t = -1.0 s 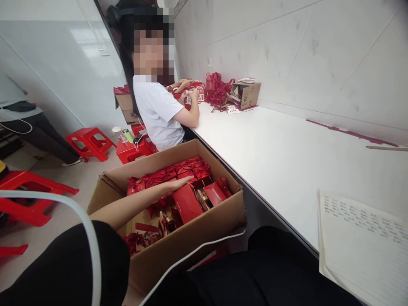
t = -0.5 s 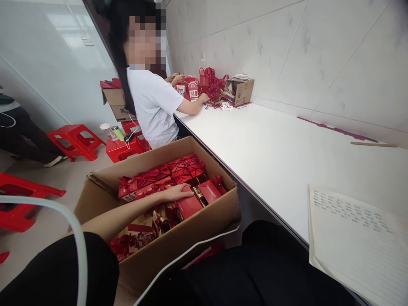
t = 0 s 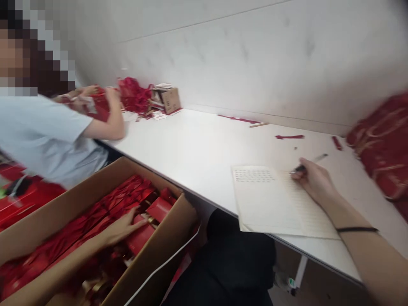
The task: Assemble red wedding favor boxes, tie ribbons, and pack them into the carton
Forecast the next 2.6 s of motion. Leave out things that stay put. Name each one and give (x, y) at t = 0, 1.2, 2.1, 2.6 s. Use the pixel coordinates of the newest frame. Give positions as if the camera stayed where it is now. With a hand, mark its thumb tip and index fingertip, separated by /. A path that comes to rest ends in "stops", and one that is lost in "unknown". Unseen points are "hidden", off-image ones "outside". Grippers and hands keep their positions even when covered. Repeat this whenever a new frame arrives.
pen with black grip: (309, 165) (312, 173) (316, 175) (316, 174)
right hand: (297, 157)/(304, 166) (277, 165)/(286, 174) (279, 175)/(291, 181) (281, 174)/(292, 180)

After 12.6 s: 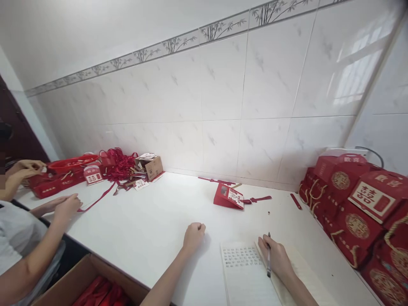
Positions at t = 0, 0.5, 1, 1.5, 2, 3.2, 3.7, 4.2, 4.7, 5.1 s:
pen with black grip: (268, 255) (268, 256) (274, 242) (275, 237) (283, 241) (284, 251) (281, 251) (277, 249) (287, 255) (285, 271)
red favor box with white illustrated panel and strap: (228, 196) (228, 196) (228, 196) (225, 192) (231, 196) (247, 217) (249, 216) (246, 220) (242, 222) (246, 221)
left hand: (202, 225)/(199, 235) (201, 224)/(199, 234) (225, 222)/(227, 224) (240, 199)/(245, 201) (221, 186)/(222, 185) (236, 217)/(234, 202) (238, 214)/(235, 201) (236, 215)/(232, 205) (232, 215)/(229, 207) (238, 222)/(236, 213)
right hand: (258, 238)/(268, 248) (256, 239)/(267, 249) (265, 233)/(264, 235) (263, 231)/(261, 232) (266, 231)/(264, 231) (282, 229)/(281, 229) (280, 229)/(278, 230) (275, 233)/(273, 232) (275, 230)/(271, 225) (268, 230)/(264, 220)

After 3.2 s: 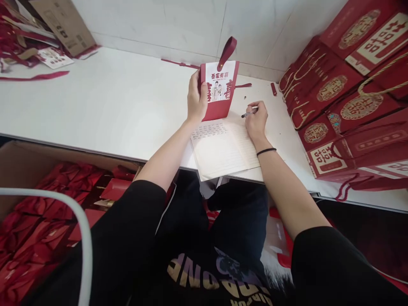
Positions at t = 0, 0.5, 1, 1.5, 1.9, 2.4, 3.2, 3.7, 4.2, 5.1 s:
pen with black grip: (251, 111) (249, 112) (247, 106) (258, 104) (258, 103) (258, 103) (258, 103) hidden hidden hidden
red favor box with white illustrated panel and strap: (219, 90) (222, 90) (217, 93) (212, 99) (217, 93) (248, 72) (249, 114) (244, 107) (242, 112) (243, 113)
left hand: (206, 83)/(205, 68) (208, 82)/(207, 69) (207, 81)/(203, 74) (201, 84)/(198, 77) (207, 88)/(206, 79) (235, 116)/(246, 100) (244, 62)/(246, 72) (244, 88)/(243, 80) (247, 88)/(242, 90) (244, 96)/(265, 78)
right hand: (250, 107)/(249, 108) (248, 107)/(246, 109) (243, 109)/(241, 109) (245, 103)/(242, 102) (240, 98)/(239, 90) (273, 79)/(264, 83) (273, 93)/(269, 93) (261, 88)/(263, 87) (256, 96)/(260, 96) (258, 97)/(262, 98)

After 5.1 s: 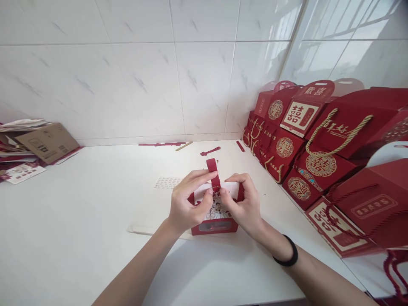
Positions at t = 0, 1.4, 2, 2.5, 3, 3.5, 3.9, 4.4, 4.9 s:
right hand: (224, 186)/(229, 187) (223, 184)/(224, 189) (221, 184)/(226, 190) (223, 185)/(220, 188) (223, 186)/(222, 189) stops

